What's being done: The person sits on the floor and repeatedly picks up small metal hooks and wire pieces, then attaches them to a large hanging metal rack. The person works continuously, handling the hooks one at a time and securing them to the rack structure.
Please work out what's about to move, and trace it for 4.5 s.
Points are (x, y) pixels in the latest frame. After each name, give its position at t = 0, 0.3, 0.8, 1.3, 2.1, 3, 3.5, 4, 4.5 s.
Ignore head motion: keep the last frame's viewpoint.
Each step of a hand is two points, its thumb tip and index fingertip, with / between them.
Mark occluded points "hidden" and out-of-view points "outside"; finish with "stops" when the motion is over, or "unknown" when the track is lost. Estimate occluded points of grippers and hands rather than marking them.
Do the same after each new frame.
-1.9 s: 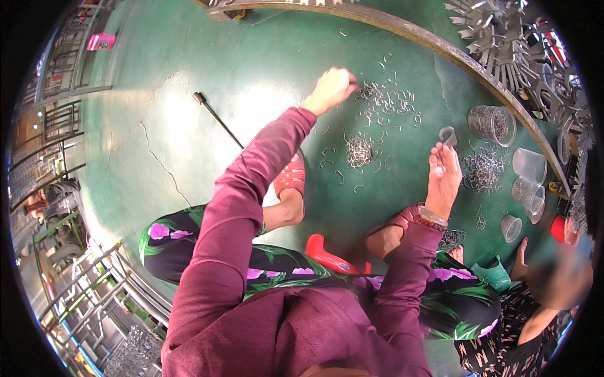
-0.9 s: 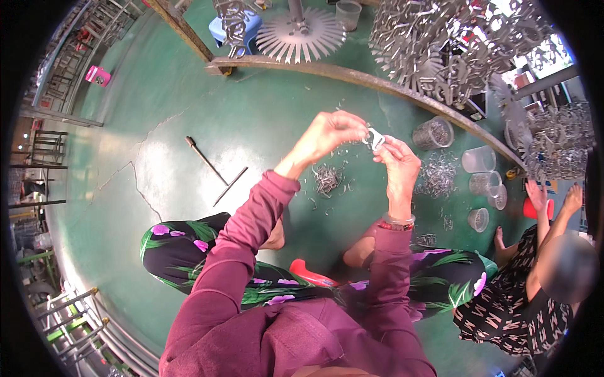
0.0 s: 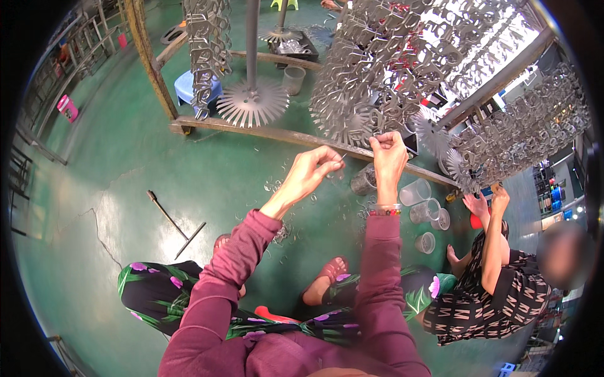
flat metal bracket with ring cutout: (375, 146) (357, 155) (353, 159) (348, 154) hidden hidden hidden hidden hidden
chain of linked metal brackets: hidden hidden hidden hidden (385, 102) (390, 111) (398, 116) (393, 108) (383, 101)
small wire hook: (343, 156) (355, 150) (354, 153) hidden hidden hidden hidden hidden hidden
left hand: (338, 164)/(338, 163) (350, 153)/(349, 152) (346, 159)/(345, 155) (331, 156)/(329, 147) (295, 182)/(297, 180) (347, 146)/(342, 143) (341, 147)/(337, 142) (342, 134)/(337, 131) (343, 131)/(337, 129)
right hand: (373, 137)/(380, 139) (362, 144)/(368, 145) (358, 157)/(367, 151) (350, 155)/(355, 155) (346, 141)/(350, 146) (358, 143)/(362, 134) (375, 151)/(373, 145) (369, 149)/(372, 138) (371, 151)/(368, 143)

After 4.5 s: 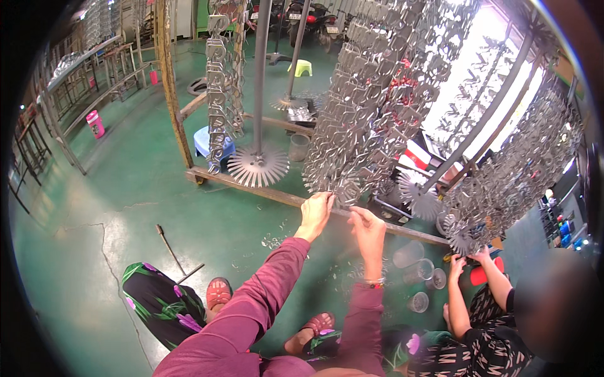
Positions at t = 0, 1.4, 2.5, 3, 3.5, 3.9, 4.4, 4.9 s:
chain of linked metal brackets: (366, 170) (375, 163) (365, 184) (361, 230) (372, 238) (386, 245) (368, 235) (345, 227)
small wire hook: hidden hidden hidden hidden hidden (270, 256) (295, 241) (362, 204)
left hand: (334, 197)/(330, 195) (384, 114)/(382, 108) (390, 134)/(385, 135) (327, 231)/(324, 232) (266, 293)/(260, 293) (272, 259)/(270, 258) (292, 232)/(293, 233) (358, 209)/(357, 204)
right hand: (353, 214)/(352, 208) (380, 213)/(374, 211) (391, 158)/(407, 161) (386, 213)/(396, 212) (402, 234)/(410, 225) (418, 244)/(425, 233) (391, 233)/(395, 222) (365, 218)/(366, 207)

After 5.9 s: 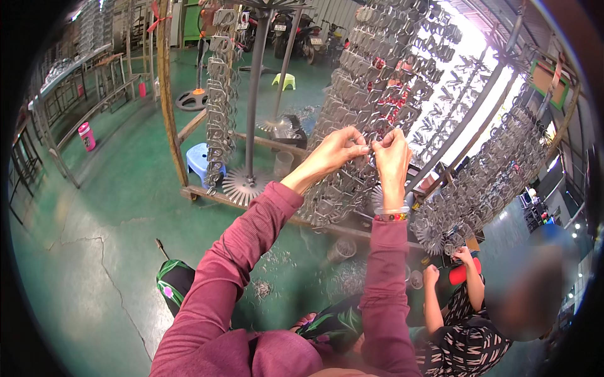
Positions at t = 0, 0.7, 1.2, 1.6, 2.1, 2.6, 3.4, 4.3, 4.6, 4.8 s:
chain of linked metal brackets: (350, 188) (345, 191) (349, 182) (359, 185) (356, 182) (324, 236) (345, 247) (344, 234) (337, 234) (320, 232)
small wire hook: hidden hidden hidden hidden hidden hidden (258, 314) (345, 226) (351, 210) (341, 200)
left hand: (366, 149)/(362, 148) (370, 157)/(358, 148) (377, 127)/(371, 120) (376, 132)/(371, 126) (368, 134)/(362, 131) (354, 198)/(345, 201) (258, 313)/(257, 312) (340, 228)/(340, 226) (346, 214)/(344, 206) (336, 206)/(334, 198)
right hand: (378, 142)/(388, 143) (375, 149)/(385, 144) (376, 147)/(384, 139) (384, 132)/(395, 139) (387, 123)/(395, 136) (360, 204)/(367, 207) (378, 237)/(389, 226) (352, 232)/(361, 224) (350, 217)/(358, 208) (343, 209)/(352, 199)

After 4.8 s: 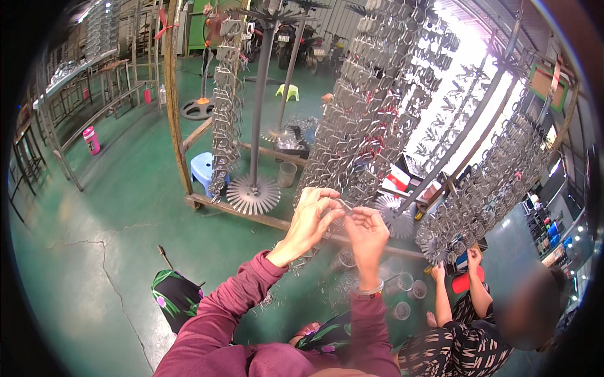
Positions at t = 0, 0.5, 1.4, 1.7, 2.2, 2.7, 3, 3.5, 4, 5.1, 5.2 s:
chain of linked metal brackets: (324, 240) (360, 201) (377, 185) (363, 188) (366, 187) (367, 190) (393, 172) (385, 183) (364, 212) hidden hidden
small wire hook: (344, 209) (376, 160) (405, 134) hidden hidden hidden hidden hidden hidden hidden hidden
left hand: (340, 215)/(338, 207) (372, 160)/(370, 162) (400, 138)/(397, 138) (393, 137)/(390, 135) (395, 139)/(391, 133) (383, 137)/(379, 132) (262, 163)/(263, 158) (229, 204)/(231, 200) (249, 249)/(248, 248) (262, 293)/(264, 291) (263, 294)/(265, 292)
right hand: (347, 218)/(355, 208) (397, 119)/(416, 140) (409, 127)/(420, 132) (364, 232)/(362, 215) (330, 237)/(335, 231) (331, 229)/(332, 233) (331, 222)/(331, 223) (332, 219)/(332, 220) (335, 222)/(340, 223) stops

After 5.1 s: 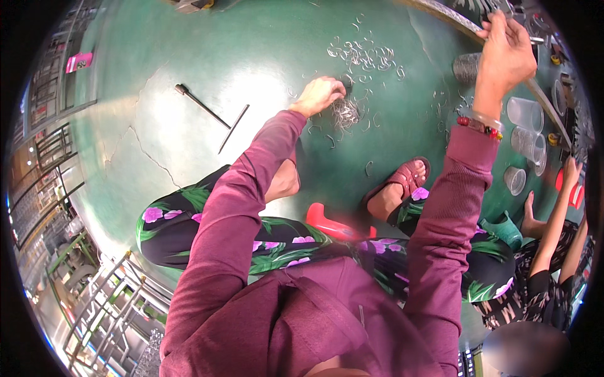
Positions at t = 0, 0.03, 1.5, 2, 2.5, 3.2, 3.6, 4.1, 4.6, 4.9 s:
thin metal tie wire: hidden hidden (374, 151) (423, 50) (458, 36) (474, 58) (463, 29) (464, 6) (465, 11) (466, 18)
left hand: (341, 98)/(344, 95) (343, 100)/(345, 97) (360, 162)/(362, 159) (418, 56)/(422, 53) (456, 27)/(455, 31) (471, 56)/(470, 59) (449, 20)/(453, 20) outside (451, 2)/(451, 6) (450, 7)/(453, 11)
right hand: (496, 14)/(500, 18) (494, 12)/(497, 16) (488, 12)/(489, 18) (492, 22)/(491, 22) (489, 50)/(491, 48) (494, 60)/(494, 57) (487, 36)/(492, 42) (480, 7)/(491, 13) (479, 12)/(488, 17) (477, 14)/(487, 19)

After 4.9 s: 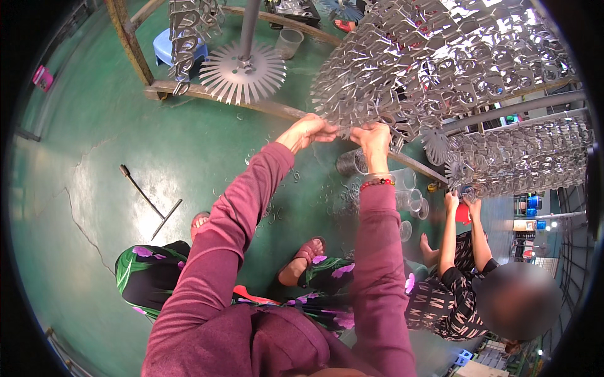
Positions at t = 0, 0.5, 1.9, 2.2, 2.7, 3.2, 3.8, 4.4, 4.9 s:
chain of linked metal brackets: (453, 96) (448, 94) (433, 97) (431, 99) (428, 87) (432, 88) (422, 89) (415, 97) (434, 94)
thin metal tie wire: (344, 133) (346, 137) (340, 134) (339, 134) (336, 130) (341, 136) (326, 156) (343, 155) (353, 139)
left hand: (335, 127)/(336, 129) (336, 130)/(338, 131) (331, 128)/(333, 130) (331, 126)/(330, 126) (327, 122)/(325, 121) (326, 125)/(324, 124) (317, 154)/(317, 162) (339, 161)/(341, 156) (348, 138)/(352, 139)
right hand: (352, 128)/(359, 129) (355, 131)/(360, 130) (350, 130)/(356, 131) (348, 139)/(350, 135) (356, 123)/(366, 118) (360, 127)/(361, 126) (337, 163)/(341, 148) (346, 160)/(350, 155) (360, 139)/(361, 137)

